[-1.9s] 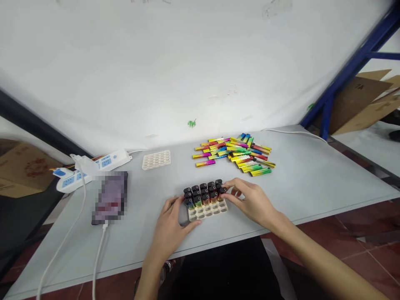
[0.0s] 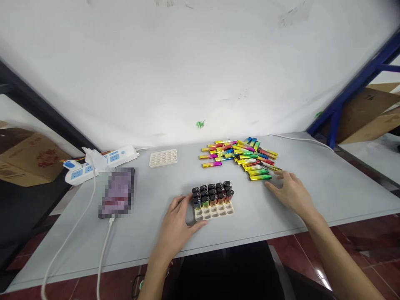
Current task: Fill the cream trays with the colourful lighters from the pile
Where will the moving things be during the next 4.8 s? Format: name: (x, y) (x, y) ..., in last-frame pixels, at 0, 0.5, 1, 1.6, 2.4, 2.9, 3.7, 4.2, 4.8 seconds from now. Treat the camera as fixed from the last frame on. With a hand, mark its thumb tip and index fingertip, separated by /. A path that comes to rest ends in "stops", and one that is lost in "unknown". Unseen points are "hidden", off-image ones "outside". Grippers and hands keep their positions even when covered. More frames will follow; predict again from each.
green and gold lighter: (261, 178) (260, 179) (257, 176) (235, 166) (239, 170) (240, 171) (247, 177) (200, 210) (199, 209)
right hand: (268, 182)/(275, 175) (266, 182)/(264, 178) (257, 162)/(251, 165) (238, 160)/(228, 167) (239, 161)/(241, 177) (239, 161)/(241, 178) (246, 179)/(248, 176) (202, 212)/(202, 205) (203, 213)/(206, 206)

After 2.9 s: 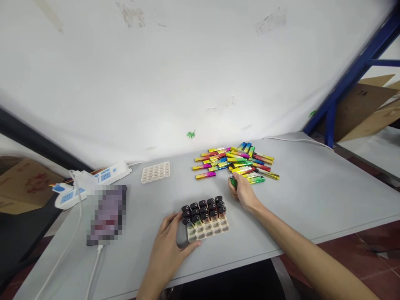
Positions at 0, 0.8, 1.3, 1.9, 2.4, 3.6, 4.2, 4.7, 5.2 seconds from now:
green and gold lighter: (234, 182) (237, 193) (190, 232) stops
green and gold lighter: (255, 180) (255, 180) (255, 180) (255, 180) (255, 180) (232, 175) (233, 175) (233, 176) (228, 180)
right hand: (232, 172)/(236, 190) (235, 196)/(238, 191) (192, 235)/(192, 227) (192, 237)/(196, 227) (260, 186)/(261, 176) (231, 165)/(234, 181) unknown

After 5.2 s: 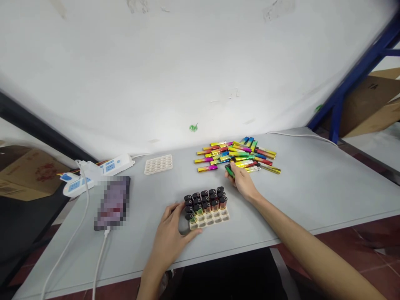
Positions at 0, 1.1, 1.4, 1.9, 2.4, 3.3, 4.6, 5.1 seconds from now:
green and gold lighter: (230, 172) (229, 173) (240, 183) (199, 216) stops
silver and gold lighter: (241, 172) (241, 172) (241, 172) (241, 172) (241, 172) (241, 172) (254, 174) (253, 174)
right hand: (231, 162)/(226, 178) (231, 166)/(228, 176) (238, 179)/(242, 176) (202, 219)/(197, 215) (214, 204)/(212, 205) (245, 173)/(242, 168) (253, 165)/(258, 182) (253, 165)/(258, 182)

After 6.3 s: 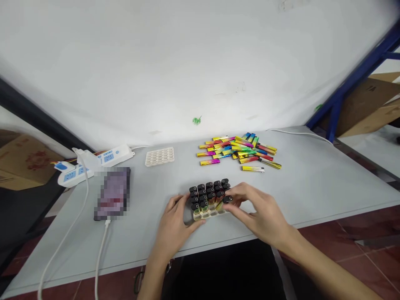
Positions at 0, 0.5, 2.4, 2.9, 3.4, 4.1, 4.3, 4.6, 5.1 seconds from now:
silver and gold lighter: (223, 203) (212, 206) stops
silver and gold lighter: (252, 169) (252, 169) (241, 161) (243, 169) (244, 169) (237, 165) (237, 178) (238, 191) (222, 202)
right hand: (228, 207)/(226, 196) (217, 208)/(215, 207) (236, 163)/(237, 167) (244, 159)/(246, 178) (244, 158)/(247, 178) (239, 160)/(234, 170) (235, 173)/(237, 177) (242, 192)/(242, 182) (224, 205)/(223, 199)

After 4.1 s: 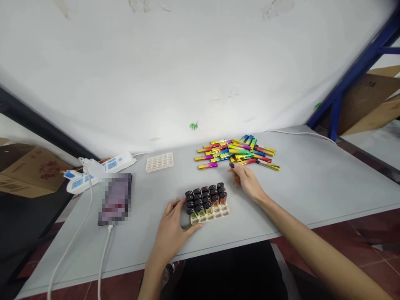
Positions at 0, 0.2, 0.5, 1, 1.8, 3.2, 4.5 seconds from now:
silver and gold lighter: (234, 169) (234, 182) (232, 196) (218, 207) stops
green and gold lighter: hidden hidden hidden (240, 152) (244, 152) (242, 167) (239, 188)
right hand: (235, 164)/(231, 174) (230, 177)/(234, 180) (235, 196)/(236, 187) (219, 210)/(218, 203) (248, 156)/(246, 151) (239, 158)/(243, 173) (239, 184)/(239, 183)

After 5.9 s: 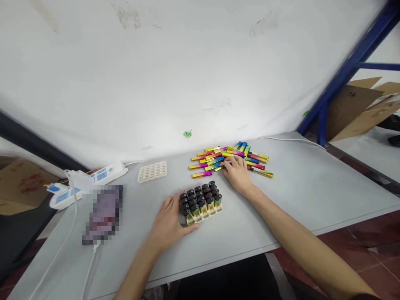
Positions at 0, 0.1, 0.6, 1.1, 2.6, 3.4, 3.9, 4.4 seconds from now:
cream tray holding lighters: (204, 212) (203, 206) (205, 201) stops
green and gold lighter: (188, 216) (188, 211) (190, 203) (190, 203) (190, 202) hidden hidden hidden
green and gold lighter: (196, 212) (195, 207) (197, 200) (197, 200) (197, 200) hidden hidden hidden
silver and gold lighter: (203, 208) (203, 203) (204, 196) (204, 196) (204, 196) hidden hidden hidden
silver and gold lighter: (211, 204) (210, 199) (211, 193) (211, 193) (211, 192) hidden hidden hidden
green and gold lighter: (218, 201) (218, 195) (218, 190) stops
blue and gold lighter: hidden hidden (225, 170) (233, 168) (224, 173) (194, 205) stops
left hand: (196, 222)/(186, 191) (197, 216)/(188, 188) (197, 212)/(186, 193) stops
right hand: (225, 168)/(221, 165) (223, 167)/(219, 161) (228, 160)/(230, 167) (236, 156)/(232, 174) (222, 166)/(222, 175) (194, 210)/(195, 204) (214, 171)/(214, 170) (225, 170)/(229, 169)

